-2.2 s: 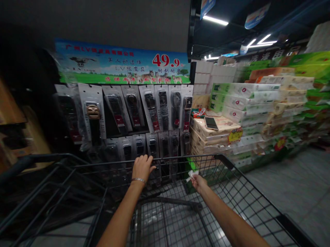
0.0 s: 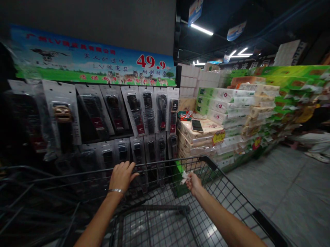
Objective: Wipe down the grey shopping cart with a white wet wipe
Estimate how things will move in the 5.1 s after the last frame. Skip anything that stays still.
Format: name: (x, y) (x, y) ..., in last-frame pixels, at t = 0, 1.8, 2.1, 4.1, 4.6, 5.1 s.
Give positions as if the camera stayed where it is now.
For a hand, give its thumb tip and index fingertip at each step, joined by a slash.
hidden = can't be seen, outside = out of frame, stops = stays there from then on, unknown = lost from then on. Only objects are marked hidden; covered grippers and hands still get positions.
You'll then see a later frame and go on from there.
white wet wipe: (185, 177) (192, 184) (190, 182) (196, 173) (191, 181) (188, 173)
left hand: (136, 172)/(134, 168) (137, 164)/(134, 172) stops
right hand: (187, 175)/(189, 175) (191, 184)/(193, 182) (188, 181)/(191, 180) (197, 172)/(200, 171) (190, 181)/(193, 180) (190, 173)/(192, 172)

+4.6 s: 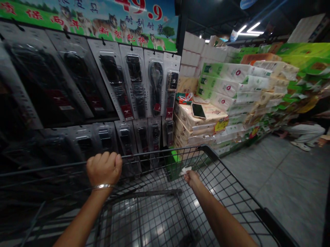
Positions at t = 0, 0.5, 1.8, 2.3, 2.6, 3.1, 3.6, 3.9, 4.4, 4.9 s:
white wet wipe: (186, 171) (184, 164) (194, 155) (195, 159) (190, 161) (194, 166) (197, 154) (196, 159) (193, 166) (196, 153)
left hand: (119, 156)/(116, 165) (118, 155)/(116, 163) (124, 159)/(119, 158) (167, 159)/(164, 151) (170, 155)/(164, 155) (168, 159)/(164, 154) stops
right hand: (185, 171)/(188, 170) (185, 163)/(188, 162) (194, 156)/(196, 155) (194, 161)/(194, 159) (189, 162)/(188, 161) (193, 165)/(195, 167) (195, 156)/(196, 155) (194, 161)/(193, 159) (193, 166)/(193, 168) (195, 155)/(195, 154)

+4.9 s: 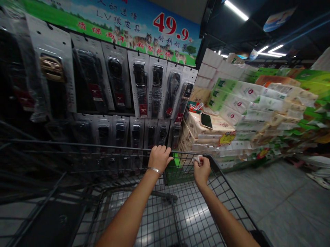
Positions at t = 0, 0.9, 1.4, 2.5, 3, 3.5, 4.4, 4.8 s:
white wet wipe: (198, 160) (191, 170) (191, 161) (185, 161) (181, 167) (187, 165) (179, 168) (189, 151)
right hand: (196, 161)/(197, 160) (192, 171)/(190, 171) (191, 163)/(189, 163) (187, 165)/(183, 162) (183, 171)/(179, 167) (190, 168)/(188, 167) (182, 173)/(177, 171) (190, 156)/(187, 155)

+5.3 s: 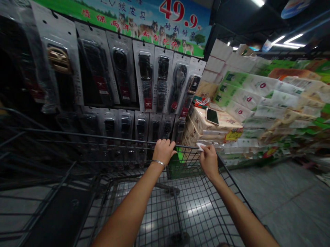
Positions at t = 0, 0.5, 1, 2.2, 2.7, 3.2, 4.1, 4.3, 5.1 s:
white wet wipe: (201, 147) (190, 149) (214, 148) (217, 158) (216, 147) (218, 156) (219, 158) (218, 155) (219, 160)
right hand: (203, 152)/(197, 146) (194, 155)/(188, 150) (217, 153)/(210, 148) (224, 162)/(216, 162) (221, 151)/(212, 148) (225, 161)/(214, 155) (222, 161)/(218, 159) (221, 157)/(217, 155) (223, 163)/(218, 165)

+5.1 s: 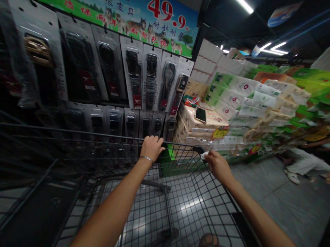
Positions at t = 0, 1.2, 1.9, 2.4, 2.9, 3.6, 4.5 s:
white wet wipe: (205, 156) (196, 147) (202, 153) hidden hidden hidden hidden
right hand: (208, 159)/(203, 161) (196, 150)/(196, 151) (198, 162)/(197, 163) (199, 156)/(197, 156) (201, 165)/(198, 168) (199, 162)/(197, 163) (191, 163)/(190, 163)

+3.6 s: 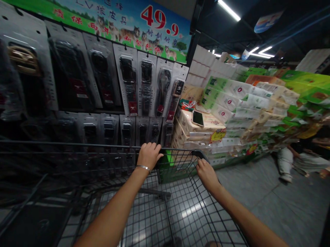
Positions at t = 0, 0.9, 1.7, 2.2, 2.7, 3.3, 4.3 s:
right hand: (199, 167)/(197, 169) (191, 169)/(190, 168) (193, 163)/(192, 162) (188, 170)/(187, 168) (186, 171)/(185, 172) (188, 168)/(187, 167) (193, 165)/(190, 164)

